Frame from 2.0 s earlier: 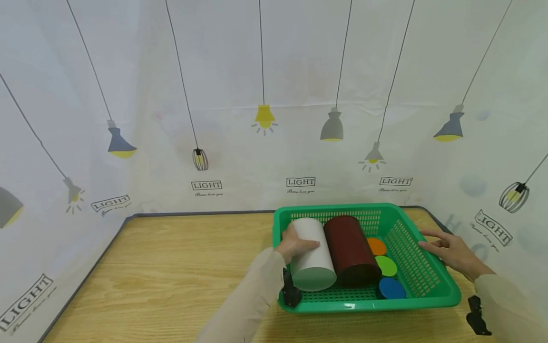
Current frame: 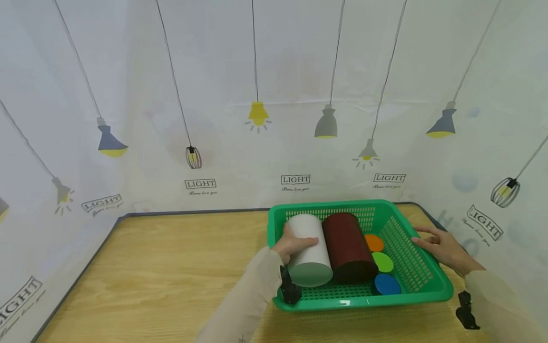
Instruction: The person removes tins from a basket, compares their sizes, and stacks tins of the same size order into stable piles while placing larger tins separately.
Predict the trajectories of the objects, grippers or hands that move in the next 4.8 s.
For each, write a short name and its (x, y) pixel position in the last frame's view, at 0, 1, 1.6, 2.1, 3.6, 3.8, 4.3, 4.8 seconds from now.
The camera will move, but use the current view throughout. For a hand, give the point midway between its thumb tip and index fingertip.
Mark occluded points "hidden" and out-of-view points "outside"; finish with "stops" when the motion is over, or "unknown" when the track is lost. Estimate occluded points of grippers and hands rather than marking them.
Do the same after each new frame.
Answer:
large white tin: (308, 251) (314, 247) (306, 246) (275, 258) (166, 235) (162, 236) (163, 238) (172, 238)
left hand: (301, 227) (304, 220) (295, 216) (263, 226) (153, 223) (151, 225) (158, 226) (171, 227)

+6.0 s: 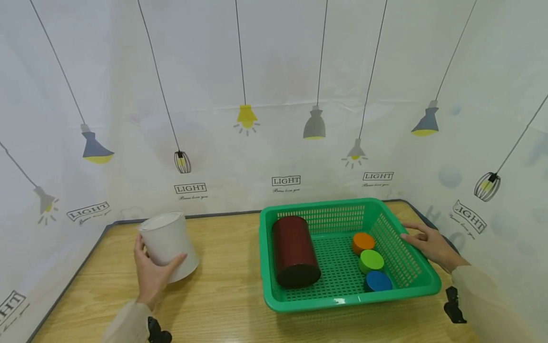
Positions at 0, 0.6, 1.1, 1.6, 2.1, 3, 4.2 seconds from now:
left hand: (169, 239) (169, 239) (170, 240) (170, 245) (162, 243) (246, 209) (297, 224)

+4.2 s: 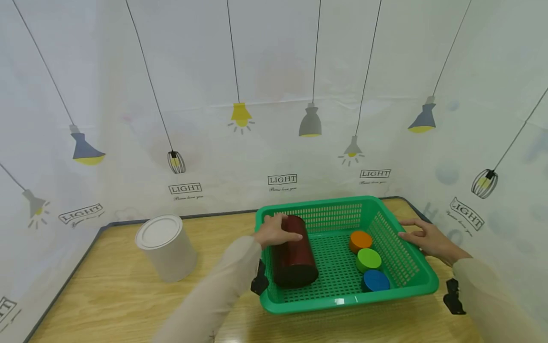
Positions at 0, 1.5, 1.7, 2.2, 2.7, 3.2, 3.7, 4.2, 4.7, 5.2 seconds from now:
large maroon tin: (294, 252) (300, 250) (299, 249) (299, 250) (298, 248) (303, 245) (299, 242) (288, 248) (227, 251) (194, 278)
left hand: (293, 223) (290, 226) (290, 227) (290, 227) (290, 224) (295, 220) (294, 217) (286, 218) (226, 221) (193, 246)

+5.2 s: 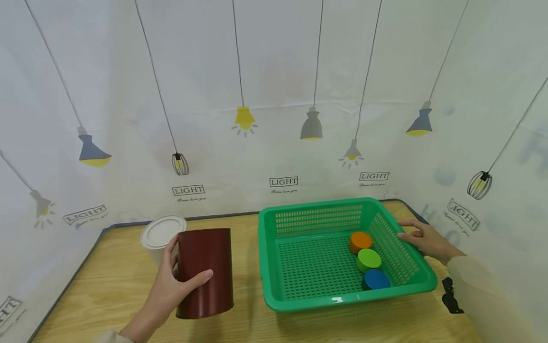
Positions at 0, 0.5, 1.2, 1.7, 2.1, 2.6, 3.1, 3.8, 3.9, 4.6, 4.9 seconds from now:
large maroon tin: (205, 272) (197, 289) (180, 291) (164, 291) (159, 288) (160, 281) stops
left hand: (198, 246) (195, 263) (174, 275) (157, 281) (151, 281) (143, 277) (136, 251) (237, 211) (253, 208) (331, 216) (332, 207)

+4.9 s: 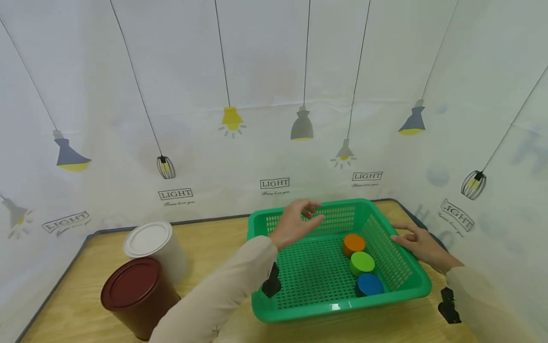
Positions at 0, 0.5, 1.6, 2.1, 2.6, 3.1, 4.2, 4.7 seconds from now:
left hand: (322, 210) (332, 223) (353, 239) (356, 241) (355, 240) (352, 239) (348, 242) (346, 244)

